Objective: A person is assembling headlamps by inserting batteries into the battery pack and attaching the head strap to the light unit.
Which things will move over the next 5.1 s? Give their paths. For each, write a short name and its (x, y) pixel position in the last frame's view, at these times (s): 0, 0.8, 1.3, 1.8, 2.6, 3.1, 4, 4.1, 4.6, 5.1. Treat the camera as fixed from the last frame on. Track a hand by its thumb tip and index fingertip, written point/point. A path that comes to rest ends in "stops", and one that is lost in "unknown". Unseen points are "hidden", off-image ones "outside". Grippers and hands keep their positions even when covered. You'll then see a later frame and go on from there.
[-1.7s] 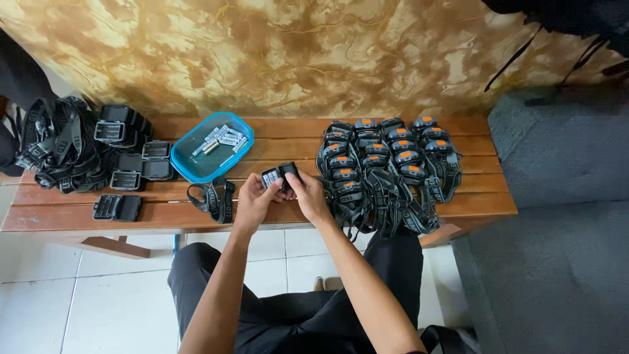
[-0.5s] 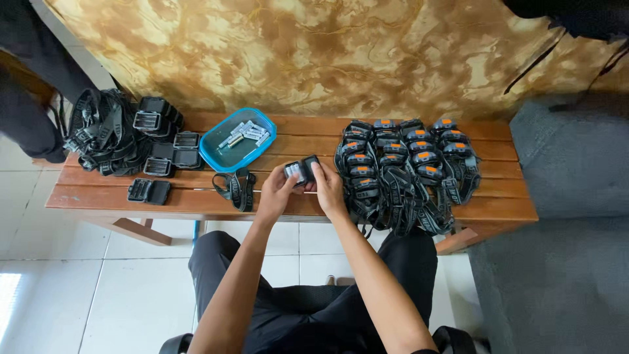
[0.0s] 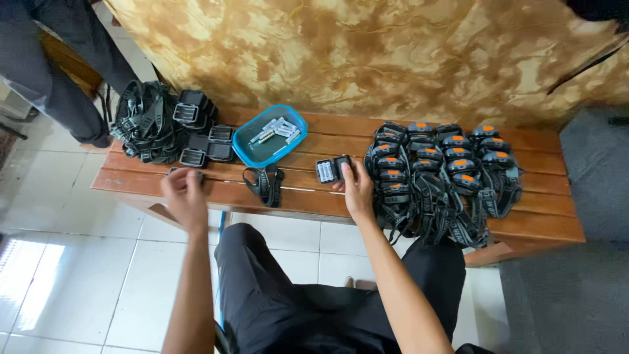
left hand: (193, 172)/(185, 170) (185, 173)/(159, 173) (318, 181)/(306, 161) (318, 173)/(320, 162) (318, 166)/(317, 160) (321, 166)/(318, 156) (324, 167)/(329, 163) (323, 168)/(329, 164) (322, 167)/(328, 162) (323, 171)/(326, 167)
right hand: (345, 165)/(343, 160) (349, 163)/(347, 154) (345, 164)/(344, 153) (339, 167)/(335, 159) (330, 173)/(333, 154) (327, 176)/(336, 172) (324, 179)/(328, 161) (324, 179)/(328, 162) (324, 179)/(336, 157) (322, 183)/(329, 162)

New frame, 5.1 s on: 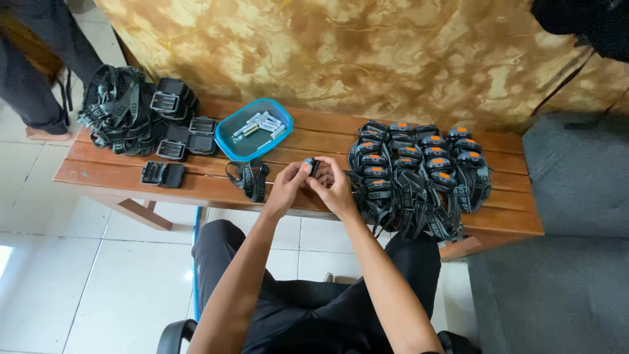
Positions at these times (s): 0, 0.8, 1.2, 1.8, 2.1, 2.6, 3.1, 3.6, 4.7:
black and grey head strap: (250, 179) (250, 179) (246, 178) (290, 144) (349, 177) (346, 180) (340, 174) (323, 187) (319, 202)
left hand: (308, 167)/(311, 163) (306, 167)/(296, 153) (260, 185)/(266, 176) (316, 175)/(311, 174) (315, 166)/(310, 159) (334, 179)/(318, 146) (300, 163)/(303, 153) (320, 194)/(322, 173) (320, 202)/(310, 195)
right hand: (307, 179)/(315, 158) (319, 167)/(320, 162) (242, 174)/(249, 159) (301, 147)/(301, 144) (345, 158)/(344, 158) (330, 170)/(328, 141) (361, 162)/(357, 149) (317, 206)/(314, 172) (328, 203)/(317, 195)

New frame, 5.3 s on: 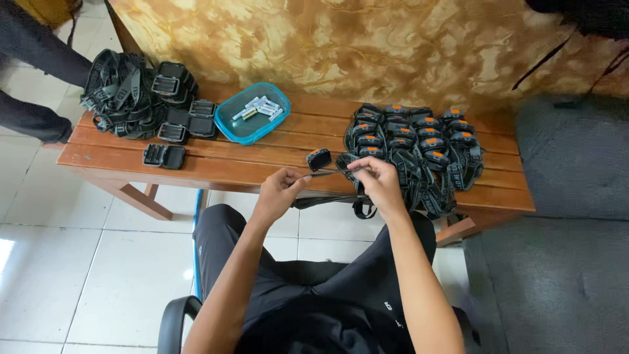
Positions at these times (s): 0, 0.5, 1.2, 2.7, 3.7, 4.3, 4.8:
black and grey head strap: (326, 186) (328, 172) (335, 172) (325, 182) stops
left hand: (306, 179)/(301, 178) (300, 169)/(305, 168) (321, 153)/(317, 143) (321, 158)/(320, 143) (322, 162)/(319, 145) stops
right hand: (356, 172)/(350, 165) (348, 149)/(346, 146) (338, 154)/(338, 150) (328, 158)/(329, 166) (328, 158)/(329, 167) (327, 160)/(325, 164) (327, 162)/(323, 165)

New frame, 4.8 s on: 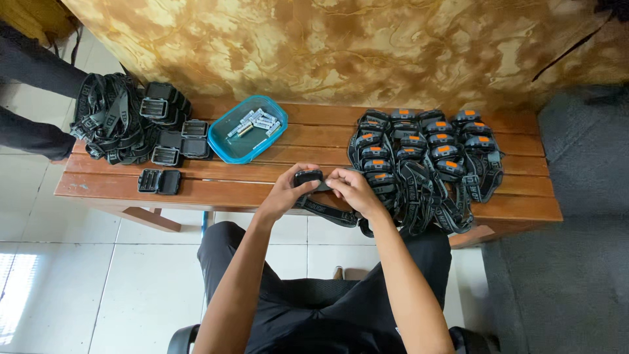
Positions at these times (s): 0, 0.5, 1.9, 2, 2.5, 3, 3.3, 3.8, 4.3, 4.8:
black headlamp unit with orange button: (308, 179) (307, 179) (330, 178) (334, 177) (339, 181) (340, 182) stops
black and grey head strap: (327, 206) (325, 205) (320, 212) stops
left hand: (319, 183)/(317, 167) (316, 173)/(316, 171) (321, 179)/(316, 165) (320, 181)/(315, 173) (323, 181)/(321, 182) stops
right hand: (328, 179)/(324, 182) (324, 182)/(323, 185) (329, 177)/(327, 165) (331, 175)/(330, 163) (332, 183)/(331, 166) (330, 187)/(328, 169) (328, 185)/(326, 174) (328, 183)/(325, 175) (326, 193)/(327, 173) (326, 190)/(326, 177)

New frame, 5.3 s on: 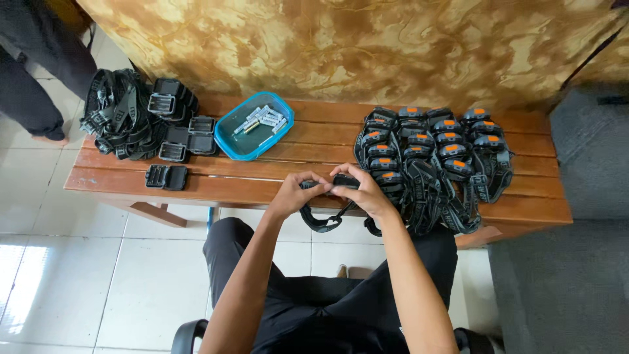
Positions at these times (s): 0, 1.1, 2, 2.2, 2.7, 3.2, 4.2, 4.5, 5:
black and grey head strap: (321, 215) (324, 217) (324, 218) (325, 218) (327, 214) (324, 214) (303, 195) (304, 186) (301, 188)
left hand: (333, 188)/(331, 184) (326, 186)/(327, 181) (324, 178)/(325, 179) (325, 176)/(326, 172) (324, 176)/(325, 173) (323, 180)/(323, 177) (280, 197)/(278, 186) (278, 187)/(276, 177) (296, 189)/(297, 172)
right hand: (332, 190)/(332, 172) (330, 187)/(330, 175) (331, 176)/(328, 176) (330, 176)/(327, 176) (330, 180)/(329, 177) (335, 180)/(334, 170) (335, 179)/(341, 159) (338, 174)/(342, 154) (311, 187)/(312, 184)

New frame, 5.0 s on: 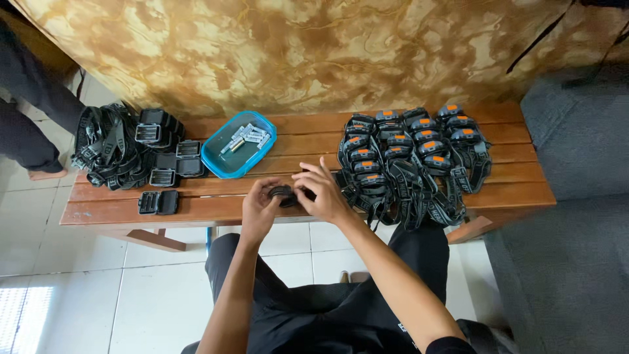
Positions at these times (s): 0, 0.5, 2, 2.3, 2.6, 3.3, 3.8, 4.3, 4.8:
black headlamp unit with orange button: (321, 177) (317, 175) (304, 190) (313, 180) (315, 184) (329, 172) (333, 167) (329, 164) (305, 186)
black and grey head strap: (285, 195) (288, 194) (294, 203) (287, 193) (285, 190) (281, 185) (285, 181) (320, 187) (317, 230)
left hand: (280, 197)/(280, 181) (282, 200)/(279, 185) (289, 187)/(290, 195) (266, 183)/(276, 187) (264, 178)/(263, 181) (257, 181)/(261, 183) (257, 181)/(259, 184) (303, 191)/(291, 177) (292, 179)/(302, 196)
right hand: (294, 193)/(295, 190) (287, 199)/(287, 183) (292, 192)/(285, 180) (302, 181)/(296, 167) (308, 193)/(301, 174) (334, 158)/(324, 151) (338, 157)/(332, 150) (330, 155)/(328, 151) (315, 186)/(312, 168)

